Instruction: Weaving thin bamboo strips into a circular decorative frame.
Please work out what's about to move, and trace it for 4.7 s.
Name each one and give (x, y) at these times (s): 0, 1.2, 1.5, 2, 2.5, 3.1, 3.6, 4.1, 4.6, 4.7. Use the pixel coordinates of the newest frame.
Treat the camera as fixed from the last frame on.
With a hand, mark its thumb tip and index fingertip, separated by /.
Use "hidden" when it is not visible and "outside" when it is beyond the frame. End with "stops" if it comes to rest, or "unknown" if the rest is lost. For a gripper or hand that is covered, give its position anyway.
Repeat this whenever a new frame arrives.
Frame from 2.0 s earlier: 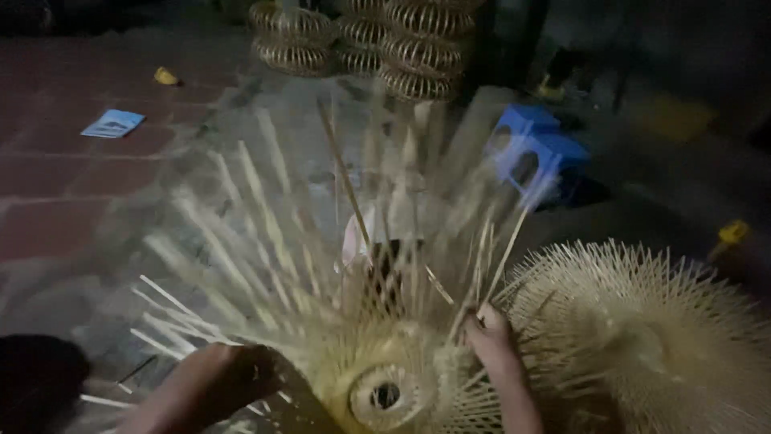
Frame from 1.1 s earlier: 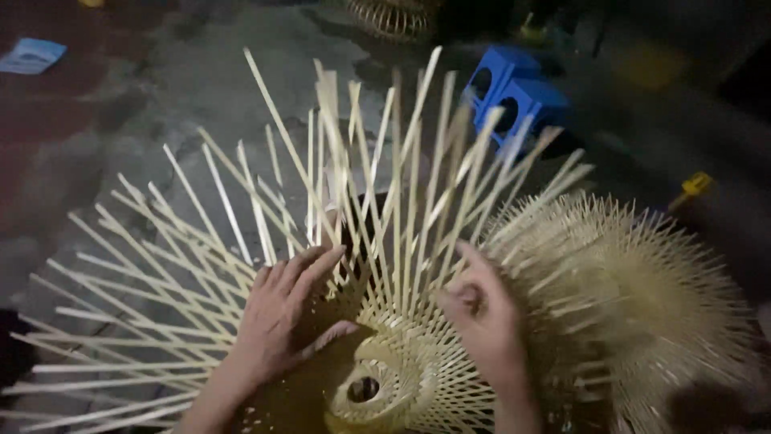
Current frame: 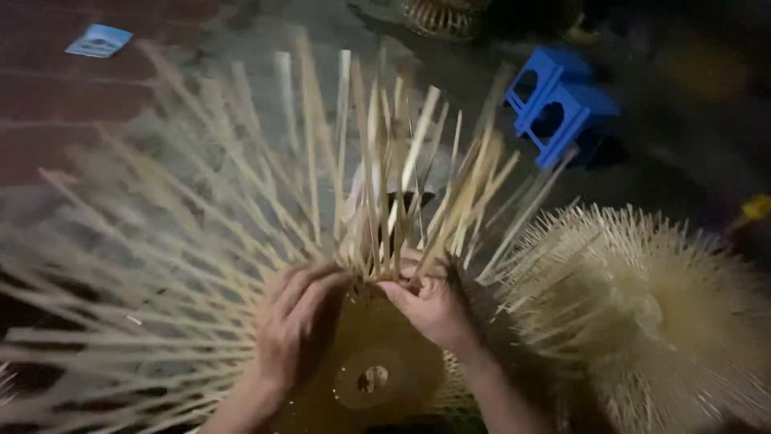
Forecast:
woven bamboo frame with long radiating strips: (371, 344) (361, 344) (351, 371) (353, 351) (358, 350) (351, 350) (356, 349) (343, 352) (340, 342) (339, 346)
left hand: (339, 294)/(340, 266) (328, 280)/(327, 274) (340, 305)/(337, 283) (329, 265)/(333, 261) (333, 294)/(338, 273) (343, 314)/(354, 290) (352, 295)/(357, 274) (352, 290)/(353, 265) (336, 287)/(342, 277) (335, 280)/(332, 276)
right hand: (381, 285)/(383, 275) (361, 287)/(360, 274) (363, 296)/(360, 287) (362, 289)/(363, 280) (381, 259)/(389, 230) (367, 283)/(373, 275) (374, 270)/(372, 265) (388, 294)/(386, 286) (382, 272)/(388, 255) (373, 272)/(378, 255)

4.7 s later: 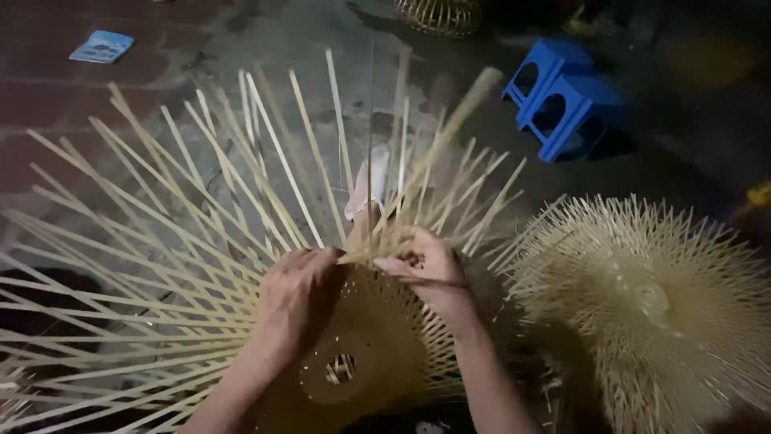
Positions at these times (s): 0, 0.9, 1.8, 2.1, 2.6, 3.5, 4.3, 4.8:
woven bamboo frame with long radiating strips: (342, 335) (316, 164) (343, 332) (344, 331) (346, 334) (339, 340) stops
left hand: (337, 270)/(334, 266) (333, 55)/(307, 66) (304, 260)/(273, 219) (317, 259)/(316, 261) (325, 268)/(327, 257) (337, 271)/(335, 251) (337, 292)/(335, 264) (337, 277)/(339, 261)
right hand: (374, 261)/(379, 244) (409, 135)/(420, 53) (359, 280)/(352, 262) (335, 278)/(337, 269) (348, 278)/(345, 270) (357, 272)/(355, 264) (360, 269)/(361, 266) (369, 263)/(368, 258)

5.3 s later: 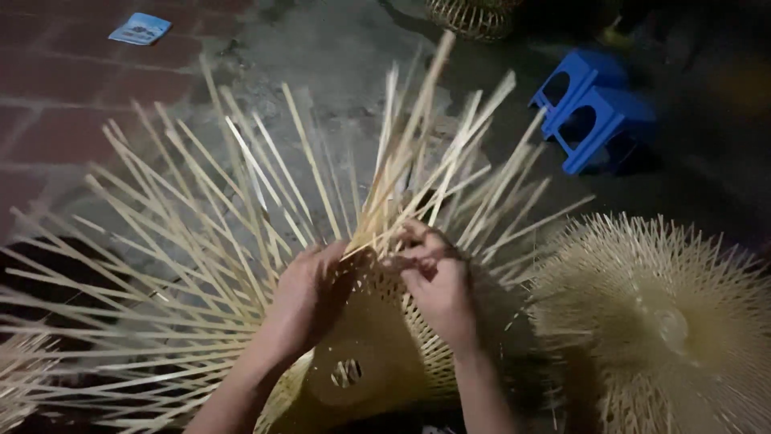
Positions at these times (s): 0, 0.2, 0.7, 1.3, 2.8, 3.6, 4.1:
woven bamboo frame with long radiating strips: (347, 340) (348, 337) (343, 295) (366, 340) (365, 335) stops
left hand: (353, 273)/(353, 250) (357, 277)/(364, 260) (340, 229)/(331, 215) (323, 250)/(326, 245) (350, 261)/(352, 245) (354, 273)/(358, 261) (349, 250)/(352, 236)
right hand: (402, 259)/(396, 251) (402, 262)/(400, 249) (373, 243)/(374, 230) (354, 264)/(356, 263) (376, 244)/(377, 238) (385, 248)/(394, 231) (378, 274)/(374, 266)

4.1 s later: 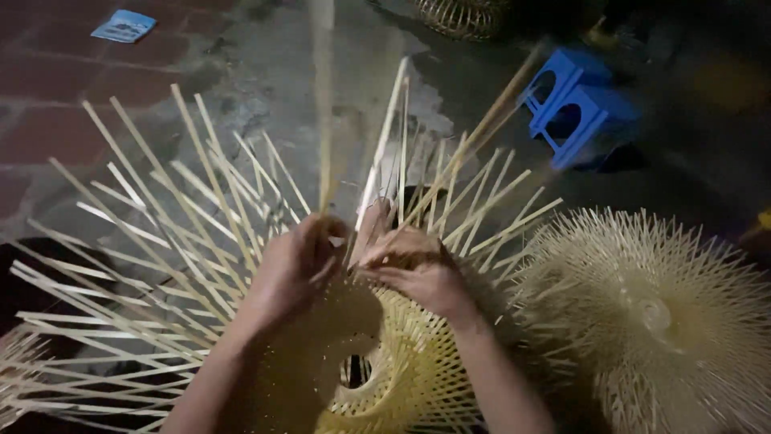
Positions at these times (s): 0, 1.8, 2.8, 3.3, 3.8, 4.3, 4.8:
woven bamboo frame with long radiating strips: (354, 340) hidden hidden (315, 166) (343, 316) (347, 344) (351, 344)

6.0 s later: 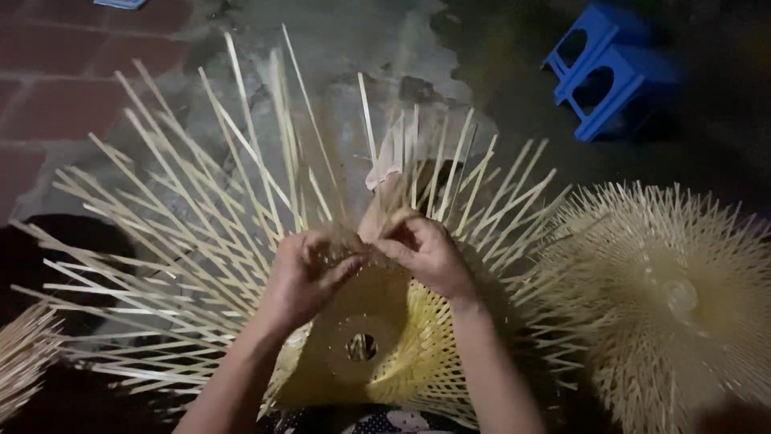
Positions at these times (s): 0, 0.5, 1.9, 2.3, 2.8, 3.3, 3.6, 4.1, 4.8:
woven bamboo frame with long radiating strips: (360, 316) (353, 317) (354, 319) (356, 317) (352, 320) (350, 326) (348, 322) (348, 296) (367, 328)
left hand: (337, 244)/(346, 237) (362, 253)/(359, 235) (358, 254)/(359, 238) (367, 254)/(364, 241) (372, 254)/(369, 244) (377, 259)/(377, 249) (365, 249)/(379, 242) (370, 216)/(372, 206) (335, 251)/(337, 237)
right hand: (375, 251)/(375, 248) (391, 236)/(393, 227) (390, 255)/(385, 248) (396, 232)/(391, 227) (392, 247)/(391, 228) (411, 251)/(406, 247) (422, 245)/(430, 211) (417, 225)/(416, 203) (359, 258)/(367, 250)

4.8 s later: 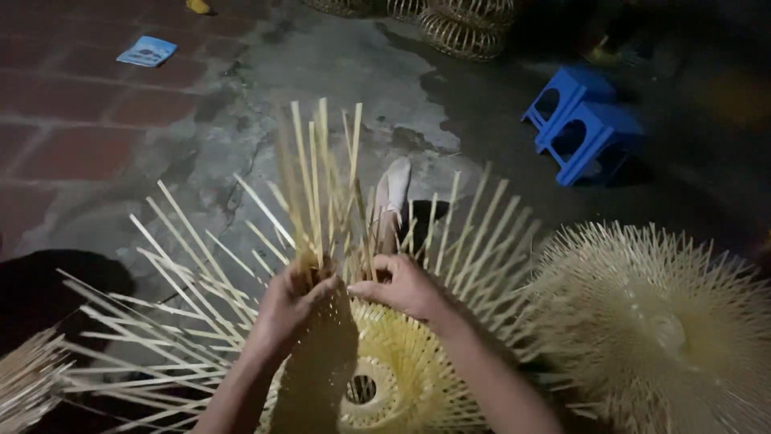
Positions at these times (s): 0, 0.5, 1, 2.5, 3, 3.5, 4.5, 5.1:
woven bamboo frame with long radiating strips: (360, 357) (354, 352) (355, 350) (356, 358) (354, 359) (350, 360) (341, 363) (349, 360)
left hand: (331, 282)/(332, 268) (341, 265)/(326, 231) (343, 288)/(339, 283) (357, 300)/(360, 292) (350, 310)/(361, 291) (358, 292)/(354, 275) (360, 289)/(348, 269) (359, 299)/(366, 285)
right hand: (353, 288)/(361, 281) (358, 282)/(355, 272) (365, 290)/(362, 282) (378, 293)/(376, 286) (377, 285)/(388, 277) (375, 311)/(380, 288) (378, 297)/(382, 288) (407, 273)/(418, 232)

